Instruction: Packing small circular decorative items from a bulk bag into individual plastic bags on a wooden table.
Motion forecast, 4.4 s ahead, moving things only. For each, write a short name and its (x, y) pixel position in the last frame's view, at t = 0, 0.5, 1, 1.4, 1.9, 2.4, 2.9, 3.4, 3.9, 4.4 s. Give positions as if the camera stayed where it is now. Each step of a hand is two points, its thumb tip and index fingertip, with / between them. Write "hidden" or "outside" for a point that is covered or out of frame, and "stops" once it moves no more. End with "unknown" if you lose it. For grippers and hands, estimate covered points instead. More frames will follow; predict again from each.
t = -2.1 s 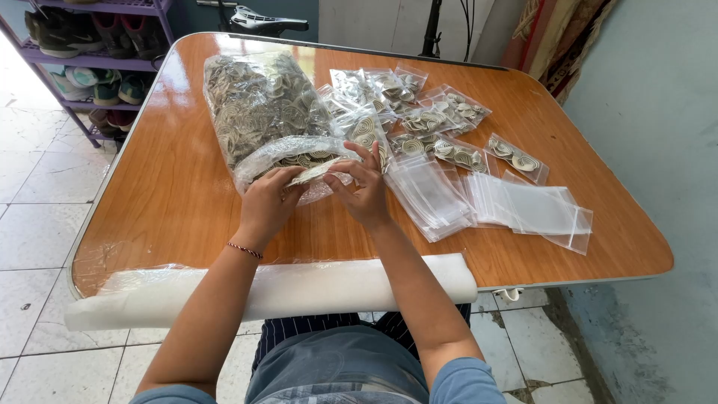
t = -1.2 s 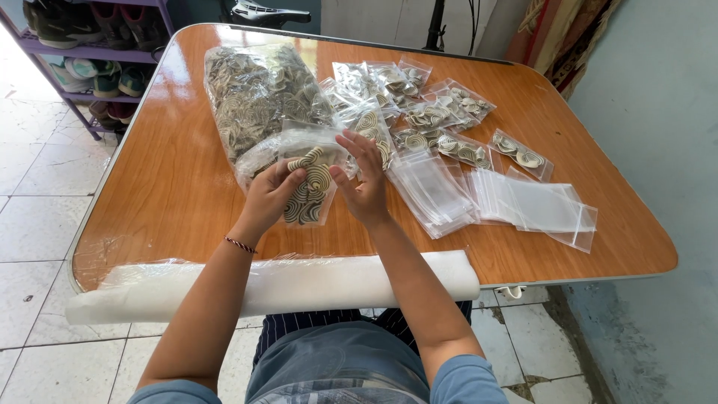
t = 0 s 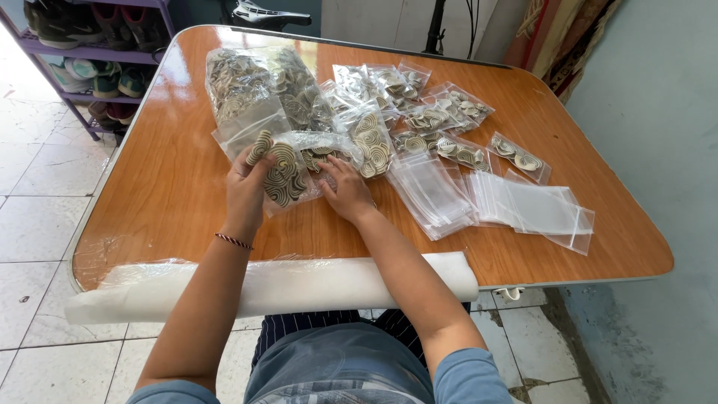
clear zip bag of spiral discs: (273, 160) (276, 166) (279, 166) (276, 165) (274, 165) (270, 161) (281, 159) (293, 166) (268, 157) (256, 157)
spiral-patterned disc: hidden hidden hidden hidden (319, 162) (318, 167) (348, 146) (325, 162) (343, 141) (341, 164)
left hand: (273, 157)/(268, 146) (279, 158)/(275, 146) (282, 160)/(278, 147) (289, 162)/(279, 148) (287, 161)/(278, 149) (281, 157)/(270, 145) (302, 167)/(286, 154) (303, 175)/(295, 158) (254, 145)/(264, 132) (235, 144)/(244, 133)
right hand: (322, 183)/(317, 164) (321, 159)/(326, 154) (318, 151)/(325, 160) (315, 163)/(317, 159) (314, 164)/(312, 153) (315, 175)/(309, 163) (345, 150)/(357, 138) (325, 159)/(316, 154) (340, 146)/(350, 152) (346, 174)/(345, 170)

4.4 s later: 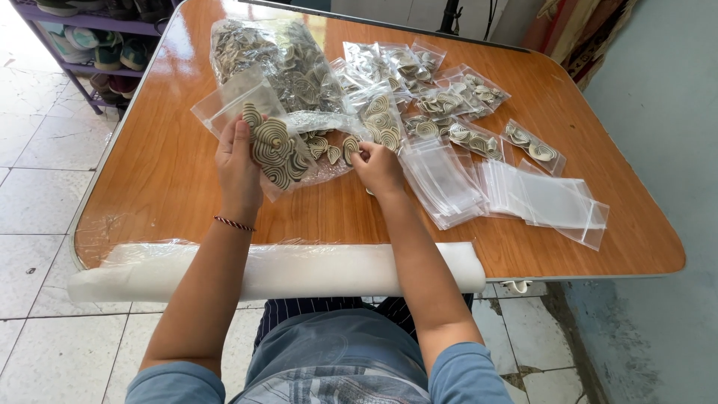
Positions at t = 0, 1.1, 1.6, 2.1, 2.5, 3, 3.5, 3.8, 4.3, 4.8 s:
clear zip bag of spiral discs: (263, 137) (269, 143) (285, 147) (301, 154) (304, 159) (310, 162) (307, 170) (307, 176) (309, 187) (307, 183)
spiral-patterned disc: (350, 147) (337, 148) (334, 141) (353, 115) (335, 116) (315, 139) (307, 137) (307, 141) (305, 145) (303, 146)
left hand: (241, 122)/(251, 112) (257, 125)/(259, 117) (275, 130)/(277, 113) (306, 146)/(302, 140) (314, 153)/(307, 146) (315, 153)/(309, 155) (312, 153)/(310, 155) (310, 156)/(309, 157) (316, 160)/(318, 161) (308, 158)/(314, 159)
right hand: (355, 158)/(353, 154) (330, 164)/(321, 154) (338, 150)/(339, 135) (340, 127)/(348, 112) (331, 126)/(337, 113) (321, 131)/(319, 129) (316, 139)/(311, 129) (324, 147)/(307, 135) (317, 152)/(308, 137) (310, 149)/(302, 133)

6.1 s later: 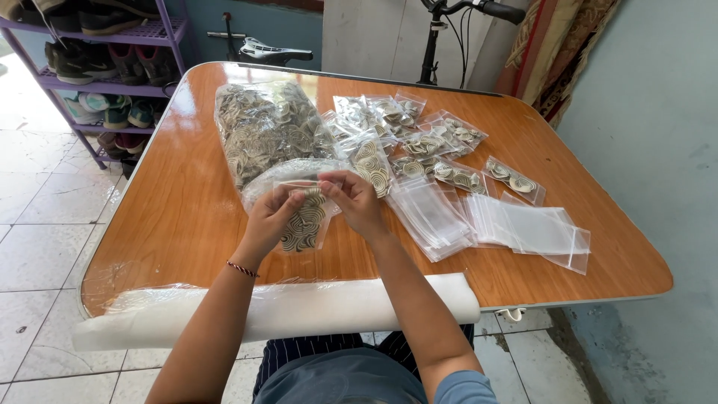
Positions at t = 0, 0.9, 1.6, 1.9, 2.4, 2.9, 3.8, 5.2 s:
right hand: (322, 185)/(321, 175) (312, 200)/(314, 193) (312, 201)/(316, 196) (311, 204)/(315, 199) (312, 203)/(315, 197) (314, 203)/(318, 199) (325, 200)/(325, 196) (338, 194)/(337, 196)

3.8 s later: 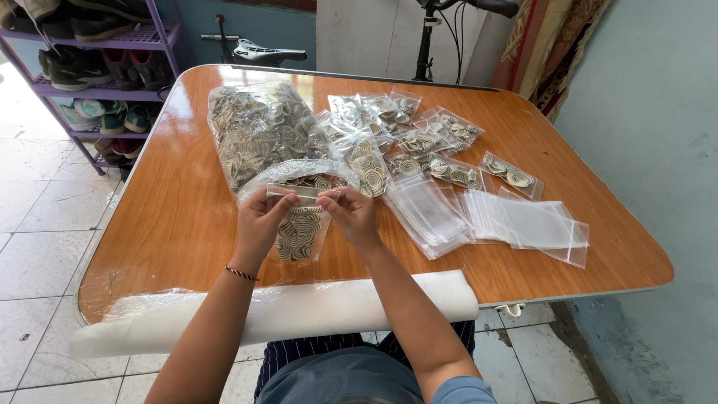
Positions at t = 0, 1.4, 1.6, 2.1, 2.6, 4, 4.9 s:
clear zip bag of spiral discs: (300, 227) (309, 226) (299, 223) (363, 165) (432, 163) (425, 152) (425, 152)
empty clear zip bag: hidden (433, 212) (433, 212) (433, 212) hidden (408, 167) (325, 163)
left hand: (294, 198)/(292, 195) (288, 189)/(291, 190) (253, 178)/(258, 180) (264, 185)/(258, 171) (271, 187)/(268, 183) (275, 185)/(290, 178) (296, 196)/(295, 194)
right hand: (320, 200)/(320, 197) (333, 194)/(332, 197) (309, 216)/(310, 201) (394, 166)/(394, 164) (457, 182)/(458, 188) (424, 166)/(420, 161) (316, 207)/(319, 195)

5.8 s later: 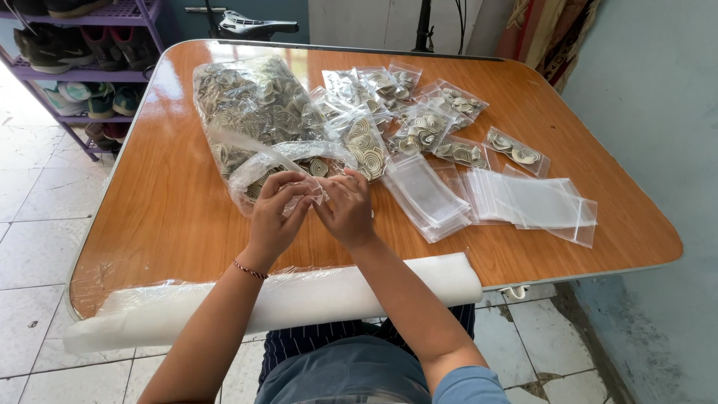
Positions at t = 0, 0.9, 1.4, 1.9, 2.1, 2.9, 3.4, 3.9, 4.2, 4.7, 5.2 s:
empty clear zip bag: (264, 155) (319, 139) (307, 145) (263, 140) (259, 139) (317, 152) (321, 149) (307, 165) (306, 164) (300, 158) (299, 159)
left hand: (310, 196)/(309, 195) (311, 196)/(295, 160) (288, 195)/(275, 154) (275, 180)/(249, 148) (275, 182)/(250, 150) (271, 176)/(247, 147) (278, 178)/(267, 160) (267, 177)/(260, 176) (269, 175)/(257, 165) (273, 175)/(241, 148) (272, 175)/(261, 172)
right hand: (314, 194)/(314, 180) (309, 194)/(309, 187) (301, 202)/(300, 199) (289, 212)/(276, 197) (293, 210)/(283, 190) (370, 164)/(369, 162) (366, 165)/(365, 163) (362, 174)/(357, 179) (353, 169)/(352, 176) (360, 165)/(355, 171) (350, 167)/(348, 173)

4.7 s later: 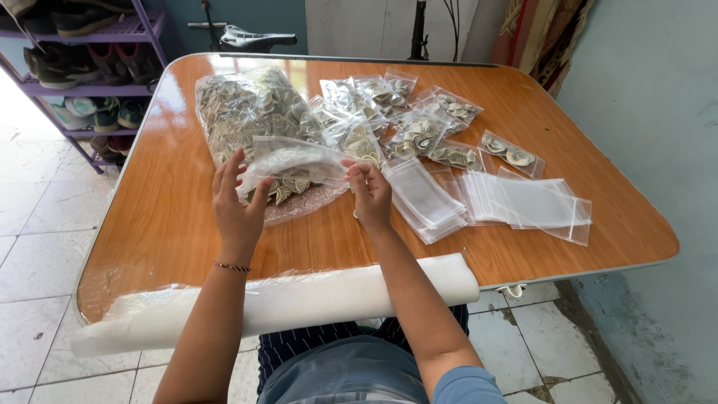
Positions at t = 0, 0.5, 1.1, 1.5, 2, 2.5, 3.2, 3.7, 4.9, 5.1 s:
left hand: (271, 178)/(240, 152) (270, 178)/(260, 176) (279, 180)/(262, 174) (261, 172)/(254, 175) (259, 175)/(255, 175) (255, 178)/(259, 172) (255, 175)/(250, 175) (252, 173)/(248, 176) (263, 179)/(256, 170) (260, 178)/(254, 175)
right hand: (354, 167)/(350, 173) (345, 169)/(344, 175) (338, 173)/(338, 172) (339, 174)/(343, 181) (346, 172)/(344, 176) (351, 171)/(346, 179) (362, 167)/(336, 183) (376, 165)/(336, 172) (357, 169)/(344, 180) (369, 165)/(342, 180)

